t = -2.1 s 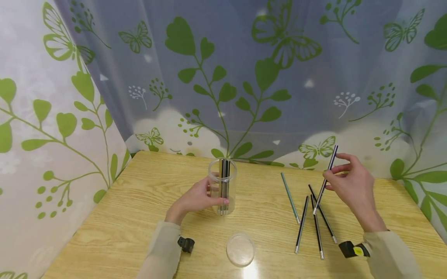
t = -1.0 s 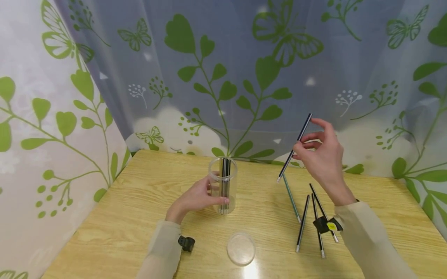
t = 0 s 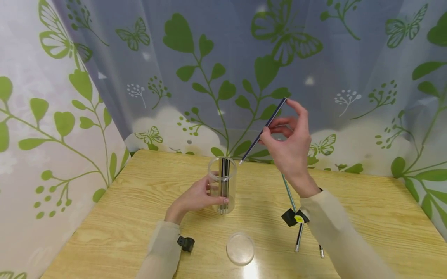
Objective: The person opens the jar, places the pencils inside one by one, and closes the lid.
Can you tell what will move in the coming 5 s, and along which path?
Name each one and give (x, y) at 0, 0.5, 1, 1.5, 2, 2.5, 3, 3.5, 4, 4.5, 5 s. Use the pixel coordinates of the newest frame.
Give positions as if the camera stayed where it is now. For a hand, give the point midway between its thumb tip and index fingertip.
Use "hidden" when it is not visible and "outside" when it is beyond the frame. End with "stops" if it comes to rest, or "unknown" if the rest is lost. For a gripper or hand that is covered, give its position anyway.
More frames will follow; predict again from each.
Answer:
dark blue pencil: (263, 132) (246, 138) (237, 150) (231, 171) (231, 179) (228, 182) (227, 182) hidden hidden hidden hidden
right hand: (272, 117) (253, 124) (241, 136) (231, 153) (230, 162) (228, 164) (237, 164) (255, 168) (273, 175) (281, 181) (281, 183)

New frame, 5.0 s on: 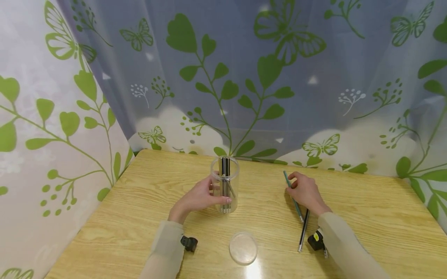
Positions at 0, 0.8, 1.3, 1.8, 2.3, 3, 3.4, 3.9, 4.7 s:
teal pencil: (293, 197) (294, 193) (291, 181) (287, 170) (283, 156) (275, 141) (265, 137) (251, 145) (231, 172)
right hand: (284, 182) (289, 174) (291, 160) (290, 150) (292, 140) (288, 126) (278, 123) (258, 130) (229, 157)

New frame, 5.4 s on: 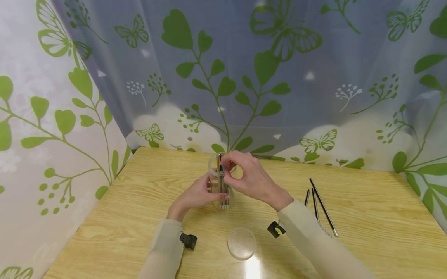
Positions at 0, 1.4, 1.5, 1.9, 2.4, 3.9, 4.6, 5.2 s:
black striped pencil: (323, 207) (323, 207) (323, 207) (323, 207) hidden (329, 207) (332, 201) (327, 181)
right hand: (223, 168) (222, 174) (225, 173) (244, 170) (272, 176) (317, 193) (319, 187) (322, 169)

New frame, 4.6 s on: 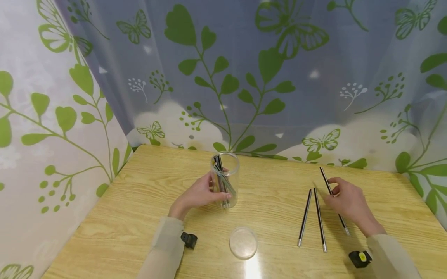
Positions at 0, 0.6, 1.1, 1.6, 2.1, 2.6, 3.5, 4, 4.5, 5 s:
black striped pencil: (335, 201) (330, 181) (327, 170) (311, 168) (293, 162) (282, 146) (259, 136) (239, 155) (232, 167) (227, 176)
right hand: (322, 187) (325, 169) (325, 157) (314, 149) (301, 146) (292, 130) (270, 121) (243, 139) (228, 152) (224, 160)

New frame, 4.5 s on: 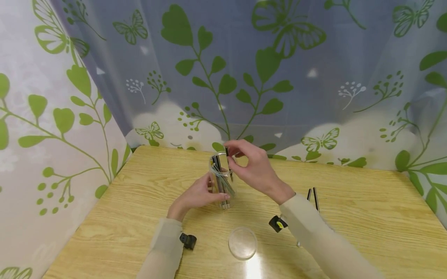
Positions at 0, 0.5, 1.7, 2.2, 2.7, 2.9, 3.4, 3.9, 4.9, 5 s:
black striped pencil: (230, 167) (224, 176) (224, 179) hidden hidden hidden hidden hidden hidden hidden
black striped pencil: (316, 200) (316, 200) (316, 200) (316, 200) (316, 200) (316, 200) (316, 200) (317, 219) (322, 215) (321, 212)
right hand: (226, 152) (222, 160) (226, 170) (232, 165) (261, 168) (273, 171) (295, 179) (308, 191) (317, 185) (318, 183)

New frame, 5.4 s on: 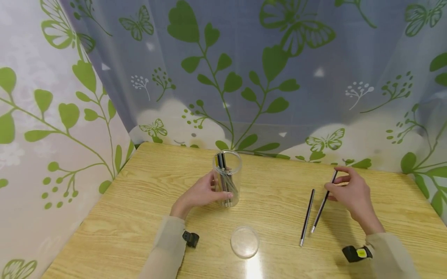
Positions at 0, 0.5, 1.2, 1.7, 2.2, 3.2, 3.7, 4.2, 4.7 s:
black striped pencil: (324, 201) (318, 173) (307, 154) (288, 146) (269, 141) (243, 155) (244, 154) (236, 160) (232, 169)
right hand: (325, 174) (332, 157) (330, 143) (314, 133) (290, 127) (252, 139) (252, 138) (243, 148) (238, 158)

